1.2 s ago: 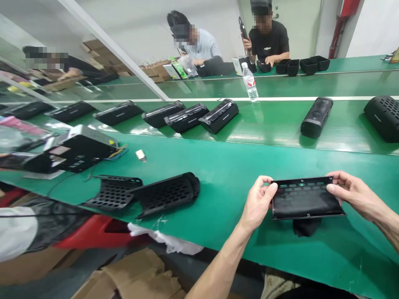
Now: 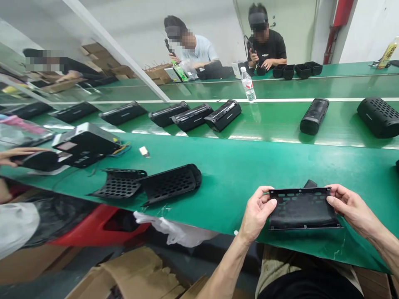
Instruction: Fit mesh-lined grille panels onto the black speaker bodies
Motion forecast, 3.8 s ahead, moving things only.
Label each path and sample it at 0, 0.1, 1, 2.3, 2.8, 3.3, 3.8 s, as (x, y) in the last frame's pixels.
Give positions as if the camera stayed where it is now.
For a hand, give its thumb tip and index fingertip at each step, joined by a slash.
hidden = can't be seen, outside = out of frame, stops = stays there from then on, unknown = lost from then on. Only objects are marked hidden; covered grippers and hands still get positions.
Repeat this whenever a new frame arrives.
black perforated grille panel: (302, 208) (302, 208) (301, 207) (302, 206) (303, 207) (297, 206) (279, 211)
black mesh fabric sheet: (302, 211) (302, 210) (301, 209) (302, 209) (303, 209) (297, 207) (280, 212)
left hand: (278, 199)/(273, 192) (278, 199)/(272, 192) (278, 196)/(274, 191) (279, 197)/(275, 189) (279, 199)/(275, 189) (244, 197)/(268, 191) (242, 211)/(273, 195)
right hand: (327, 196)/(325, 196) (327, 196)/(325, 196) (326, 197)/(322, 194) (328, 193)/(324, 193) (326, 194)/(324, 193) (328, 196)/(323, 197) (309, 209)/(303, 206)

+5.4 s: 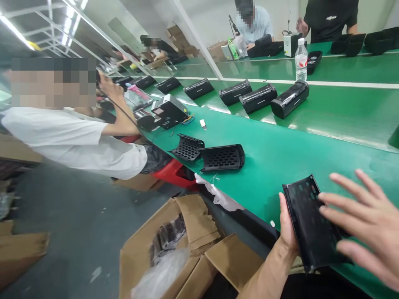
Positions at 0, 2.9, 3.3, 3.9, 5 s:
black perforated grille panel: (310, 223) (325, 235) (320, 213) (381, 222) (352, 216)
black speaker body: hidden (338, 217) (334, 194) (389, 200) (348, 213)
left hand: (280, 191)/(321, 198) (277, 203)/(340, 179) (281, 180)/(327, 164) unknown

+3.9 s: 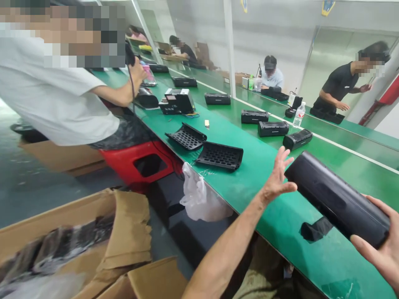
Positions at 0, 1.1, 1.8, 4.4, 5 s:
black perforated grille panel: (334, 212) (318, 210) (336, 202) hidden hidden
black speaker body: (338, 198) (316, 208) (333, 218) hidden hidden
black mesh fabric sheet: (315, 229) hidden hidden (315, 223) (330, 225)
black perforated grille panel: (219, 155) (219, 155) (219, 155) (241, 150) (278, 174)
right hand: (345, 228)/(364, 198) (346, 232)/(318, 224) unknown

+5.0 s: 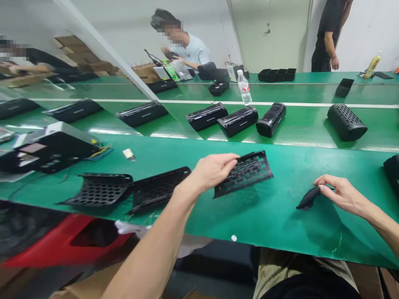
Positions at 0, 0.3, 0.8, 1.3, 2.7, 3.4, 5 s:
black mesh fabric sheet: (309, 198) (360, 197) (323, 205) (296, 203) (305, 221) (303, 220) (302, 209)
black perforated grille panel: (243, 172) (295, 201) (310, 203) (295, 202) (304, 219) (302, 218) (302, 208)
black perforated grille panel: (243, 179) (237, 169) stops
left hand: (235, 162)/(241, 160) (289, 187)/(293, 186) (307, 196)/(304, 197) (275, 191)/(270, 181) (282, 203)/(279, 200) (281, 207)/(279, 200) (255, 197)/(275, 192)
right hand: (318, 185)/(317, 191) (339, 178)/(352, 192) (331, 193)/(332, 199) (317, 194)/(322, 190) (327, 208)/(323, 204) (327, 208)/(325, 207) (331, 198)/(328, 203)

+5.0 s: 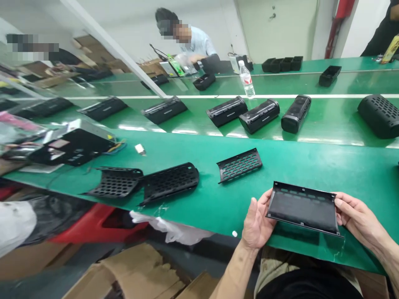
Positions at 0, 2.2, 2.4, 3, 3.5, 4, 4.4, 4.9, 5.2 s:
black perforated grille panel: (304, 208) (265, 219) (269, 218) (282, 214) (277, 199) (301, 221) hidden hidden hidden
black speaker body: hidden (300, 205) (295, 200) (291, 197) (279, 185) (300, 201) (297, 196) stops
left hand: (254, 196)/(276, 190) (246, 211)/(284, 183) (250, 212)/(292, 180) (260, 202)/(297, 175) (255, 193)/(282, 166) (255, 227)/(252, 157) (255, 215)/(251, 161) (262, 232)/(248, 161) (257, 243)/(236, 170)
right hand: (335, 200)/(331, 204) (298, 214)/(299, 162) (299, 206)/(294, 159) (289, 202)/(285, 158) (291, 221)/(311, 186) (332, 223)/(336, 178) (339, 226)/(344, 164) (343, 230)/(346, 174) (351, 237)/(355, 168)

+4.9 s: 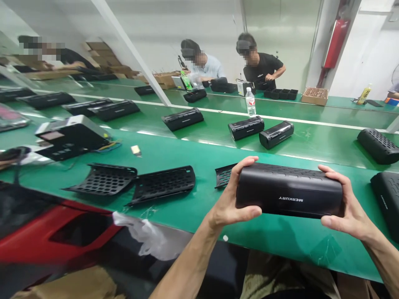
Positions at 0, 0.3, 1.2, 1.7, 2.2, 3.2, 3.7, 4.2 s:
black speaker body: (289, 190) (290, 188) (292, 192) (294, 191) (307, 204) (309, 203) (300, 199) (306, 204)
left hand: (260, 216)/(253, 162) (258, 218)/(247, 164) (262, 225)/(250, 161) (262, 203)/(256, 163) (273, 209)/(265, 166) (276, 249)/(263, 182) (276, 214)/(265, 176) (280, 209)/(272, 180)
right hand: (321, 220)/(324, 178) (326, 222)/(329, 172) (326, 220)/(332, 177) (326, 207)/(330, 168) (307, 218)/(314, 175) (344, 230)/(344, 179) (330, 213)/(327, 179) (330, 202)/(326, 185)

